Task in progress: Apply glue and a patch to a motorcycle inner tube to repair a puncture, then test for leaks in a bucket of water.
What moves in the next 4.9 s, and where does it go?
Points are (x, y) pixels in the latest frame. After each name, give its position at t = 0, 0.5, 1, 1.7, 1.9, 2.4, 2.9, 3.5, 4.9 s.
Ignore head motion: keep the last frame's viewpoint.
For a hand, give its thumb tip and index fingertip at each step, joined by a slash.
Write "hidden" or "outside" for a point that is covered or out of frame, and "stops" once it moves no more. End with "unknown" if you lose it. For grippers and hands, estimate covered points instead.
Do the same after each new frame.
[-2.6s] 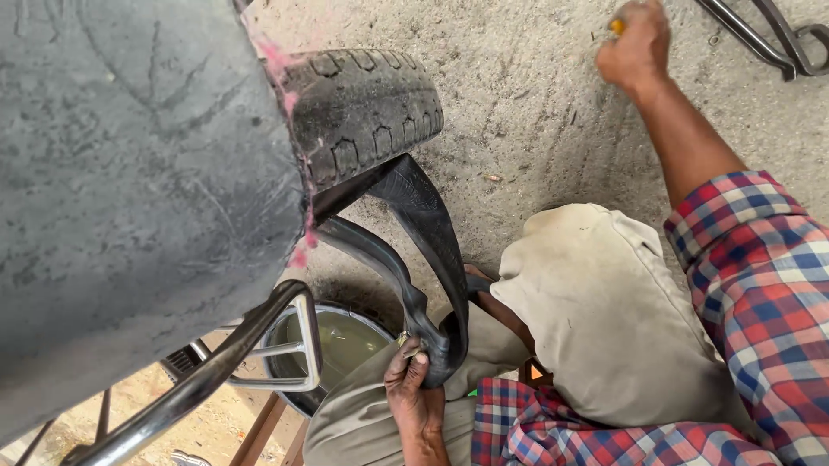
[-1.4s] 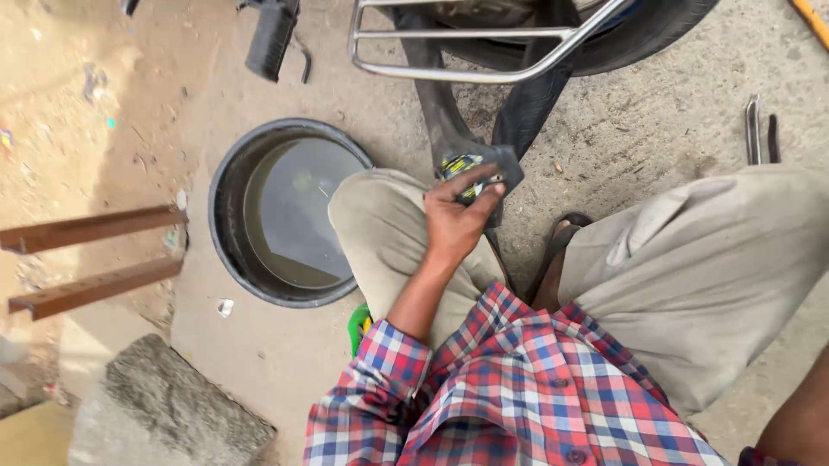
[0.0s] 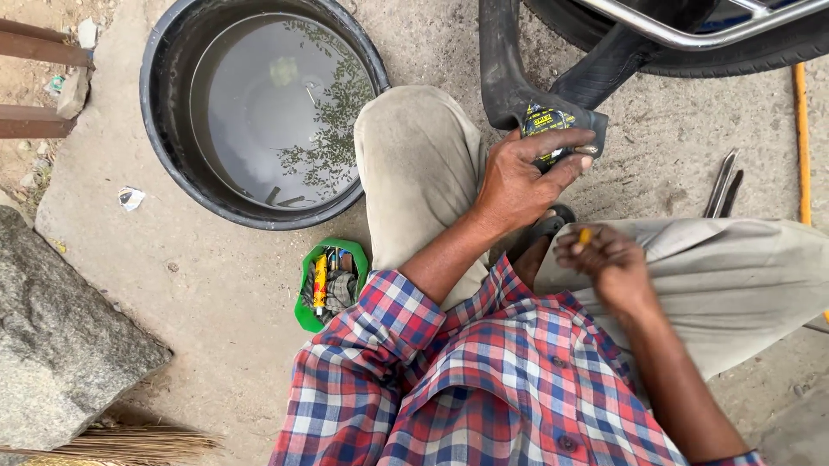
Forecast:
black rubber inner tube: (544, 106) (548, 99) (545, 101) (557, 103) (560, 99) (551, 100) (552, 100) (550, 101) (542, 100)
yellow-handled valve tool: (584, 237) (659, 149) (648, 147) (637, 145) (615, 138) (620, 136) (616, 140) stops
left hand: (586, 161)/(588, 135) (598, 160)/(599, 133) (599, 164)/(601, 137) (601, 155)/(604, 136) (594, 150)/(597, 133) (592, 145)/(594, 129) (591, 148)/(595, 130) (591, 151)/(594, 132) (585, 145)/(588, 129)
right hand: (590, 240)/(591, 234) (659, 154)/(682, 133) (649, 150)/(675, 128) (609, 155)/(638, 116) (596, 153)/(625, 116) (604, 148)/(623, 113) (601, 144)/(627, 116) (601, 142)/(608, 117) (600, 151)/(628, 102)

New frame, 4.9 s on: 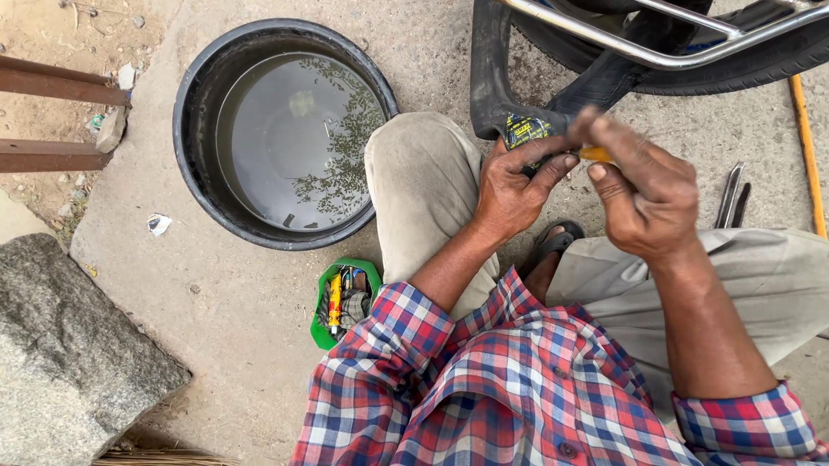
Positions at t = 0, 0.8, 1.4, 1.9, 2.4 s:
black rubber inner tube: (531, 119) (531, 119) (526, 115) (530, 114) (545, 140)
left hand: (573, 159)/(576, 144) (570, 160)/(570, 146) (563, 156)/(563, 144) (567, 157)/(564, 144) (537, 158)/(517, 118)
right hand: (584, 164)/(605, 118) (578, 165)/(575, 150) (569, 141)/(586, 134) (575, 141)/(592, 133) unknown

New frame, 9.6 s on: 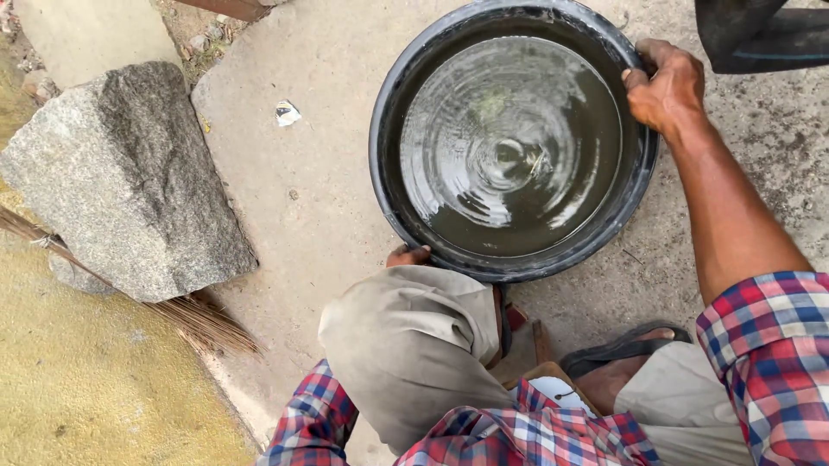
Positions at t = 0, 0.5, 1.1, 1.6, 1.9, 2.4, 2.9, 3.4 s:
round black water basin: (513, 140) (516, 121) (540, 125) (553, 145) (567, 151) (633, 214) (688, 270) (705, 280)
left hand: (421, 245)/(419, 244) (429, 26)/outside (383, 149)/(380, 138) (459, 61)/(442, 32) (455, 73)/(447, 61) (511, 142)/(501, 131) (577, 187)/(565, 175) (597, 194)/(584, 181)
right hand: (631, 83)/(640, 55) (531, 249)/(545, 244) (647, 183)/(675, 153) (620, 225)/(666, 214) (625, 246)/(644, 236) (689, 295)/(701, 282) (742, 339)/(764, 324) (763, 343)/(791, 330)

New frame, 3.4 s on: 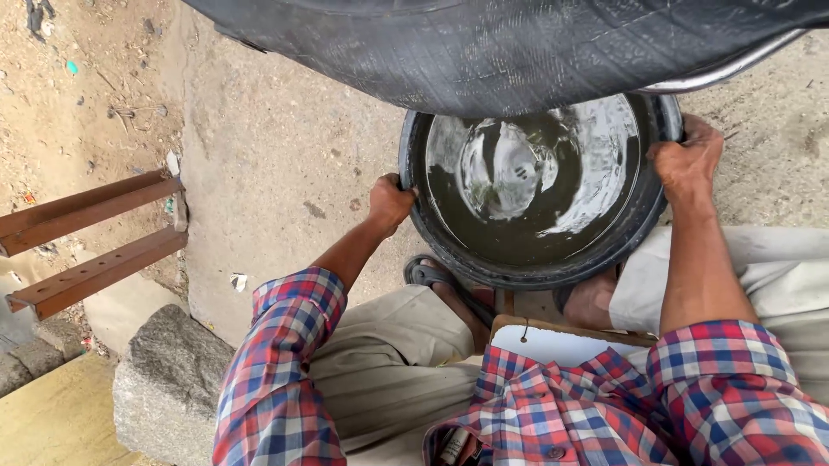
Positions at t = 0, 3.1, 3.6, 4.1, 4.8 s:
black rubber inner tube: (368, 53) (368, 53) (368, 53) outside outside
round black water basin: (539, 166) (511, 105) stops
air inflator wand with orange hose: hidden hidden outside (734, 61) (551, 48)
left hand: (416, 191)/(405, 191) (260, 192)/(279, 192) (321, 159)/(302, 134) outside (156, 21)/(163, 14)
right hand: (655, 152)/(663, 122) outside unknown

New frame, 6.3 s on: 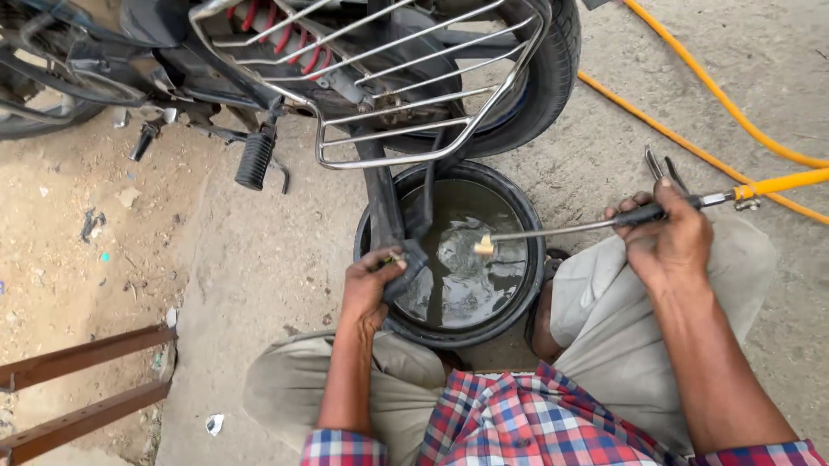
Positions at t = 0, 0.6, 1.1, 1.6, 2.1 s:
black rubber inner tube: (395, 239) (395, 221) (412, 218) stops
air inflator wand with orange hose: (615, 221) (575, 191) (570, 196) (523, 206) (504, 204)
left hand: (401, 262)/(394, 242) (429, 254)/(428, 243) (438, 254)/(441, 243) (436, 259)/(440, 249) (435, 261)/(440, 251)
right hand: (664, 177)/(662, 177) (619, 136)/(631, 166) (606, 149)/(615, 174) (559, 143)/(544, 161) (522, 150)/(518, 168)

